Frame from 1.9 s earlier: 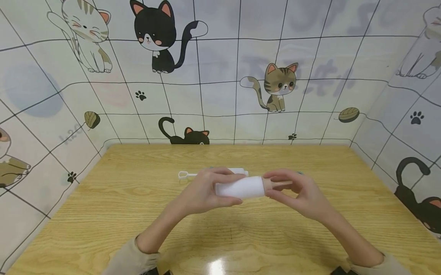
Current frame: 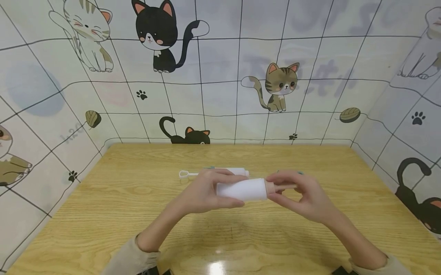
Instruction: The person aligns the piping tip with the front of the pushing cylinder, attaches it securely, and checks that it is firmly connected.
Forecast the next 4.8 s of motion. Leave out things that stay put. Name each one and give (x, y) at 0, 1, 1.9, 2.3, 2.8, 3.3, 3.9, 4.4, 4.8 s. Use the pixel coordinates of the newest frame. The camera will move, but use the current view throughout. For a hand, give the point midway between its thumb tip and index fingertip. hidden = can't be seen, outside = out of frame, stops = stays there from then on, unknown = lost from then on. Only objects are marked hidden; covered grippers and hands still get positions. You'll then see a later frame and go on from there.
white piping cylinder with pink nozzle: (241, 189) (243, 190) (240, 192) (235, 195) (230, 198) (228, 201) (227, 207) stops
left hand: (248, 193) (248, 194) (239, 195) (233, 199) (227, 201) (226, 203) (225, 210) stops
right hand: (272, 189) (274, 188) (271, 192) (265, 198) (268, 202) (269, 206) stops

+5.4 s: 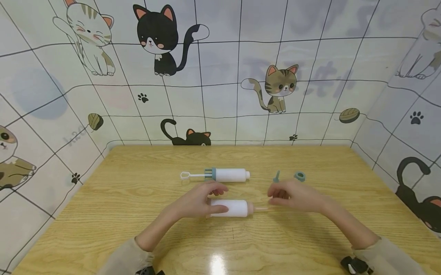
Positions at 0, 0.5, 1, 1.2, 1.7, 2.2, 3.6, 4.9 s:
left hand: (230, 201) (234, 192) (240, 186) (241, 184) (246, 178) (256, 176) (277, 175) (286, 181)
right hand: (272, 201) (285, 186) (293, 177) (296, 172) (303, 163) (302, 163) (299, 180) (298, 186)

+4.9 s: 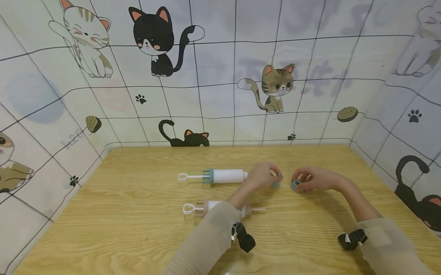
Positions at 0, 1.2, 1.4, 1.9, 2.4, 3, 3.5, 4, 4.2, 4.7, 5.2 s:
slender blue piping tip: (276, 183) (281, 174) (277, 174) (270, 174) (262, 176) (258, 177) (260, 176) (267, 177) (269, 176) (271, 174) (271, 173)
blue screw collar ring: (295, 184) (293, 171) (291, 169) (284, 167) (277, 168) (271, 171) (270, 172) (266, 175) (266, 174) (264, 175) (262, 176)
left hand: (285, 180) (285, 178) (280, 177) (276, 176) (266, 177) (261, 182) (264, 181) (266, 181) (265, 179) stops
right hand: (296, 185) (296, 171) (294, 170) (287, 168) (282, 168) (276, 172) (275, 174) (272, 177) (272, 176) (270, 177) (268, 179)

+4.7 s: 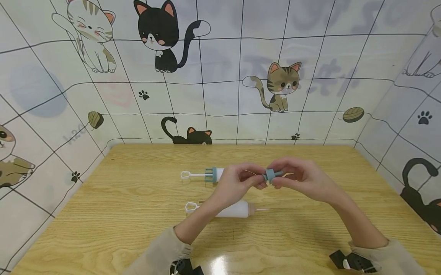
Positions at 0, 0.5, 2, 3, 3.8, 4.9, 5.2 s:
slender blue piping tip: (277, 174) (277, 173) (276, 178) (276, 175) (280, 173) (286, 167) (286, 167)
blue screw collar ring: (270, 175) (268, 176) (264, 178) (265, 174) (269, 171) (275, 166) (275, 166)
left hand: (269, 177) (268, 178) (263, 178) (265, 177) (262, 172) (243, 164) (238, 166)
right hand: (276, 177) (273, 179) (269, 179) (271, 175) (275, 171) (280, 167) (280, 167)

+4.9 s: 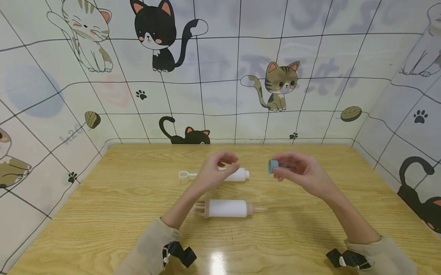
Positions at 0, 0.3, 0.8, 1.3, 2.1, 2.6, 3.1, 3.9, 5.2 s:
white piping cylinder with blue end: (231, 175) (231, 175) (229, 174) (225, 177) (224, 173) (225, 167) (226, 168) (229, 173) (233, 177)
slender blue piping tip: (284, 167) (284, 167) (284, 167) (284, 168) (284, 168) (284, 168) (281, 169) (277, 172) (274, 178)
blue screw collar ring: (273, 166) (273, 166) (273, 166) (273, 166) (273, 166) (274, 166) (271, 168) (266, 171) (261, 177)
left hand: (241, 164) (237, 165) (230, 171) (226, 178) (224, 176) (224, 170) (226, 171) (228, 177) (232, 180)
right hand: (278, 167) (279, 167) (279, 167) (278, 167) (279, 167) (279, 167) (276, 169) (271, 173) (266, 178)

